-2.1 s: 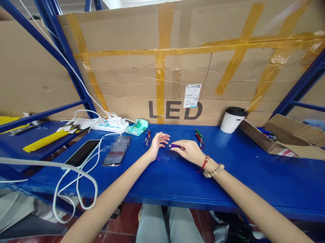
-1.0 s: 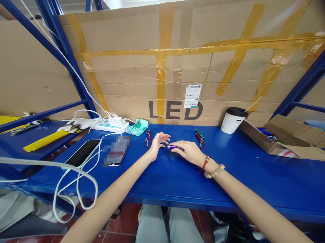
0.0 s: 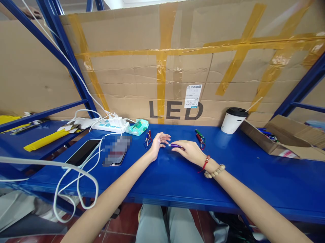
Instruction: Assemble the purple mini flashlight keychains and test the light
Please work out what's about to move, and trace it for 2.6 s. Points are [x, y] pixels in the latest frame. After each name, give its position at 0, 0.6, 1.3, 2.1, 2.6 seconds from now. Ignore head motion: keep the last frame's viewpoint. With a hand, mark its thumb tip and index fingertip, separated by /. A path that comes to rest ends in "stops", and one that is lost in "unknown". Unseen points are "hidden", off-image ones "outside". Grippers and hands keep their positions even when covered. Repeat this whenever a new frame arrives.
left hand: [163, 132]/[170, 137] [163, 132]/[171, 137] [163, 132]/[171, 137] [164, 134]/[172, 139] [167, 138]/[174, 143]

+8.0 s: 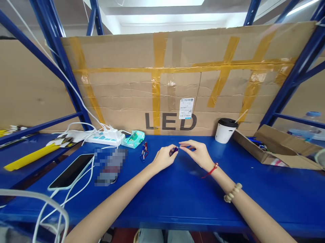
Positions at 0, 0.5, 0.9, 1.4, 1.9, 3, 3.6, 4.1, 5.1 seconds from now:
purple mini flashlight body: [174, 151] [171, 156] [168, 155] [167, 154] [169, 157] [168, 158] [165, 154] [164, 155] [167, 160]
left hand: [177, 152]/[179, 150] [171, 158]/[174, 156] [171, 157]/[174, 155] [172, 153]/[175, 154] [173, 156]/[176, 157] [171, 158]/[176, 156] [171, 153]/[173, 151] [167, 156]/[173, 156] [169, 160]/[173, 165]
right hand: [183, 146]/[180, 144] [175, 155]/[171, 151] [178, 149]/[175, 144] [193, 152]/[192, 153] [176, 157]/[174, 153] [174, 157]/[173, 155] [189, 145]/[187, 146] [195, 156]/[195, 157] [171, 159]/[170, 159]

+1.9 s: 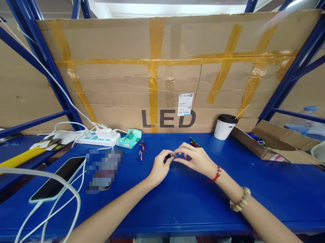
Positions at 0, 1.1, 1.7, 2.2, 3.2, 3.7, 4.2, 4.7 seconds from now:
left hand: [173, 156]/[177, 157] [171, 158]/[176, 156] [170, 153]/[173, 150] [167, 156]/[173, 156] [169, 160]/[173, 166] [168, 156]/[176, 159] [168, 156]/[176, 160] [169, 160]/[179, 163]
right hand: [177, 158]/[175, 153] [175, 158]/[173, 156] [190, 144]/[187, 145] [196, 155]/[195, 155] [171, 160]/[170, 161] [195, 147]/[193, 146] [200, 157]/[199, 157] [187, 155]/[188, 156]

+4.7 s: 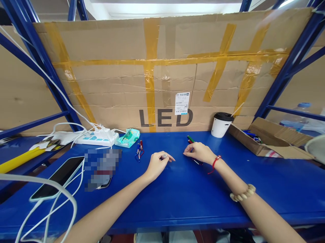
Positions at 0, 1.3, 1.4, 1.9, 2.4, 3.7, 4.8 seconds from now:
purple mini flashlight body: [163, 157] [159, 154] [158, 153] [159, 150] hidden [165, 150] [165, 149]
purple carabiner with flashlight end cap: [197, 161] hidden hidden [195, 157] [183, 153] [172, 150] [170, 150]
left hand: [166, 158]/[175, 161] [165, 153]/[171, 154] [165, 151]/[171, 153] [166, 149]/[167, 147] [169, 157]/[170, 160] [168, 147]/[170, 151] [166, 148]/[166, 155]
right hand: [184, 153]/[185, 154] [177, 156]/[176, 149] [185, 162]/[185, 150] [194, 161]/[195, 159] [177, 153]/[180, 155] [174, 150]/[172, 149] [173, 153]/[166, 146]

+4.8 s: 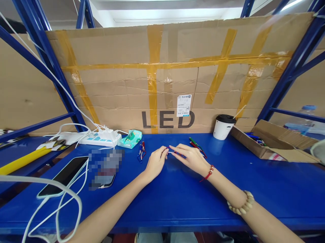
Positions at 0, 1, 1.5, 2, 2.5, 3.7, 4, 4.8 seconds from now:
purple carabiner with flashlight end cap: [172, 151] [173, 152] [175, 155] [175, 152] [174, 150] [173, 148] [183, 147] hidden
left hand: [168, 149]/[168, 156] [168, 149]/[169, 155] [169, 152]/[170, 158] [170, 152]/[171, 156] [173, 153]/[174, 159] [176, 155]/[174, 155] [174, 154]/[173, 152] [169, 153]/[170, 147]
right hand: [174, 154]/[168, 147] [173, 155]/[167, 147] [172, 157]/[170, 157] [173, 153]/[172, 155] [174, 153]/[170, 151] [174, 150]/[169, 151] [181, 149]/[182, 153] [176, 147]/[175, 148]

